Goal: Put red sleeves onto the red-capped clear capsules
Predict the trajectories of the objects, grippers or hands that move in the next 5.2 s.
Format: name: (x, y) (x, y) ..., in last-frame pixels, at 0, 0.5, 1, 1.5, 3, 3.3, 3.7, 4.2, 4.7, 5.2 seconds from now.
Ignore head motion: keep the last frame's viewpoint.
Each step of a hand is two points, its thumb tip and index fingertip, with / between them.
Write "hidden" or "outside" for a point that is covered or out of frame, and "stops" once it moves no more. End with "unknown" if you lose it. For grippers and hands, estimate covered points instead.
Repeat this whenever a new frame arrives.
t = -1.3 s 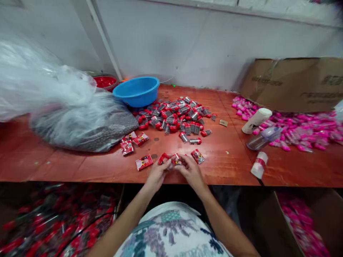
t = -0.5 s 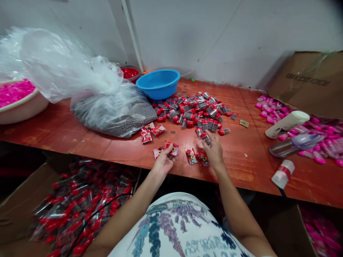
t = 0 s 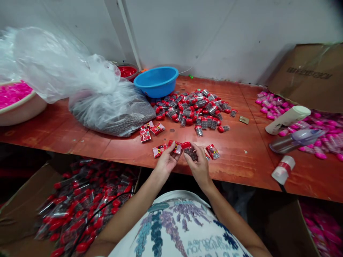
red-capped clear capsule: (190, 151) (190, 151) (187, 152) (189, 154) (186, 153) (182, 151) (182, 149) (182, 148) (191, 150) (210, 150)
red printed sleeve: (172, 146) (174, 146) (175, 146) (174, 144) (176, 148) (174, 144) (176, 144) (178, 147) (191, 150) (209, 149)
right hand: (188, 154)/(190, 142) (187, 155)/(191, 143) (184, 157)/(185, 144) (185, 158)/(188, 148) (184, 159)/(186, 151) (185, 159)/(186, 148) (188, 160)/(186, 149) (186, 157)/(186, 148) (200, 155)/(199, 149) (209, 153)/(208, 148)

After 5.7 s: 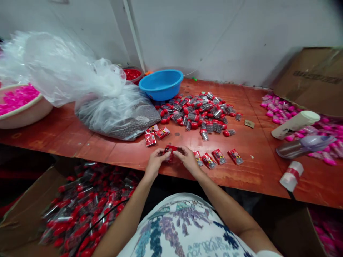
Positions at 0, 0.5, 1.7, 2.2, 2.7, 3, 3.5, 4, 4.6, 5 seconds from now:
red-capped clear capsule: (204, 134) (203, 134) (189, 158) (192, 157) (190, 160) (191, 157) (192, 158) (194, 158) (192, 160) (191, 160)
stack of red printed sleeves: (171, 152) (173, 154) (171, 155) (173, 157) (172, 156) (174, 156) (175, 156) (176, 156) (177, 152) (179, 152)
left hand: (170, 153)/(167, 153) (180, 154)/(178, 149) (177, 151)/(175, 151) (179, 153)/(177, 151) (178, 150)/(176, 152) (181, 152)/(179, 152) (183, 152)/(179, 152) (182, 152)/(180, 151) (186, 155)/(182, 153) (189, 157)/(184, 154)
right hand: (175, 152)/(174, 149) (200, 136)/(199, 133) (189, 164)/(188, 160) (190, 162)/(190, 158) (189, 164)/(189, 161) (189, 162)/(189, 157) (191, 162)/(190, 159) (192, 163)/(192, 159) (191, 164)/(188, 157) (191, 167)/(189, 156)

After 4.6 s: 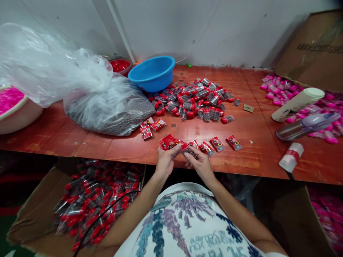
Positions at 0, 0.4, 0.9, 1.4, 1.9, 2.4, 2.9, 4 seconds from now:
red-capped clear capsule: (188, 150) (187, 150) (189, 149) (186, 146) (187, 147) (218, 142) stops
red-capped clear capsule: (227, 119) (227, 119) (227, 119) (227, 119) (227, 119) (227, 119) (227, 119) (190, 145)
stack of red printed sleeves: (169, 143) (170, 142) (171, 141) (170, 140) (176, 143) (180, 145) (184, 144) (175, 146)
left hand: (181, 145)/(177, 144) (183, 147)/(179, 144) (186, 150)/(181, 145) (184, 147)/(180, 144) (191, 151)/(187, 147) (189, 146)/(186, 141) (190, 144)/(187, 141) (178, 138)/(176, 139)
right hand: (186, 154)/(184, 147) (187, 157)/(184, 146) (187, 155)/(189, 148) (189, 154)/(188, 144) (191, 156)/(189, 145) (222, 145)/(224, 138) (196, 144)/(190, 135) (193, 149)/(192, 141)

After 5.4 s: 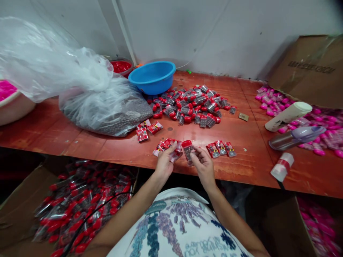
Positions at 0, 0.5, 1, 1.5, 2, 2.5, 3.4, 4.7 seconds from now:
left hand: (178, 143)/(176, 144) (175, 141)/(174, 143) (174, 142)/(174, 143) (176, 142)/(175, 144) (179, 144)/(175, 143) (181, 147)/(178, 147) (185, 154)/(182, 151) (187, 157)/(181, 151)
right hand: (192, 154)/(192, 146) (190, 156)/(190, 148) (190, 155)/(191, 147) (189, 155)/(189, 148) (188, 158)/(187, 150) (188, 160)/(186, 150) (190, 160)/(188, 151) (192, 165)/(190, 156)

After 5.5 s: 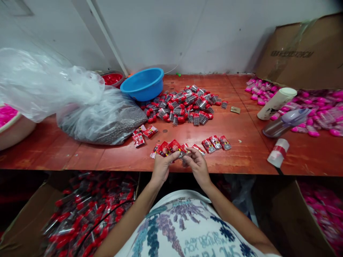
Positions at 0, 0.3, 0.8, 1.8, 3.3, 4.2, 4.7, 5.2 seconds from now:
red-capped clear capsule: (178, 149) (179, 148) (202, 144) stops
left hand: (181, 153)/(178, 149) (182, 152)/(178, 149) (170, 145)/(168, 140) (169, 142)/(166, 143) (175, 148)/(171, 146) (178, 150)/(173, 148) (177, 150)/(172, 146) (182, 154)/(177, 149)
right hand: (185, 156)/(186, 149) (183, 157)/(182, 149) (205, 134)/(205, 132) (175, 158)/(173, 154) (180, 158)/(179, 147) (180, 158)/(182, 152) (180, 158)/(181, 149) (184, 155)/(182, 148)

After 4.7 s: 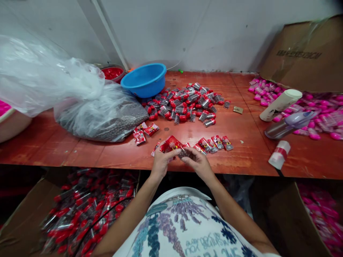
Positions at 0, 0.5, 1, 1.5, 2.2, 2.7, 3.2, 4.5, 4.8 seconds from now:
red-capped clear capsule: (180, 150) (179, 149) (213, 140) stops
red-capped clear capsule: (210, 122) (210, 122) (210, 122) (210, 122) (200, 124) (178, 147) stops
stack of red printed sleeves: (168, 146) (170, 148) (175, 152) (176, 144) (168, 147) (163, 147) (165, 144) (171, 142) (169, 145)
left hand: (181, 150)/(175, 145) (185, 153)/(180, 149) (181, 151)/(177, 141) (181, 143)/(177, 139) (172, 140)/(168, 142) (168, 139)/(164, 140) (169, 139)/(166, 138) (180, 147)/(177, 143) (180, 148)/(177, 144)
right hand: (184, 158)/(184, 149) (187, 155)/(185, 148) (216, 142)/(216, 139) (187, 143)/(182, 135) (201, 126)/(202, 120) (178, 151)/(175, 141) (178, 153)/(177, 141) (183, 151)/(182, 143) (181, 156)/(182, 142)

